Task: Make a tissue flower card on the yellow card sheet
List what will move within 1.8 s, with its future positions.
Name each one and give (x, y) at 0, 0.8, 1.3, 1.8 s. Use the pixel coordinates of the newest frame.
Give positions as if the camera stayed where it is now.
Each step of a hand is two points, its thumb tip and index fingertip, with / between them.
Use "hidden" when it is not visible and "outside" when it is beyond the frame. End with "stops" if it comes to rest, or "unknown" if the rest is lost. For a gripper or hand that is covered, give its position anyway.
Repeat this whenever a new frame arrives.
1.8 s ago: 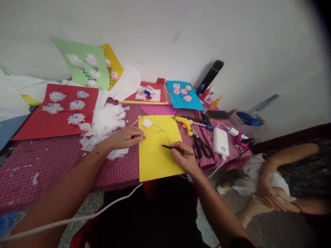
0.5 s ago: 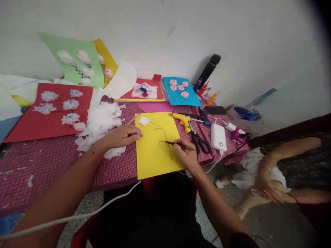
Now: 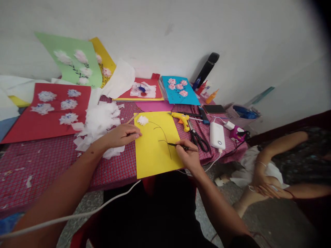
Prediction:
black pen: (180, 147) (176, 127) (173, 125) (173, 125)
right hand: (178, 146)/(176, 147) (173, 126)/(170, 125) (170, 124)/(168, 123) (169, 125)/(169, 122)

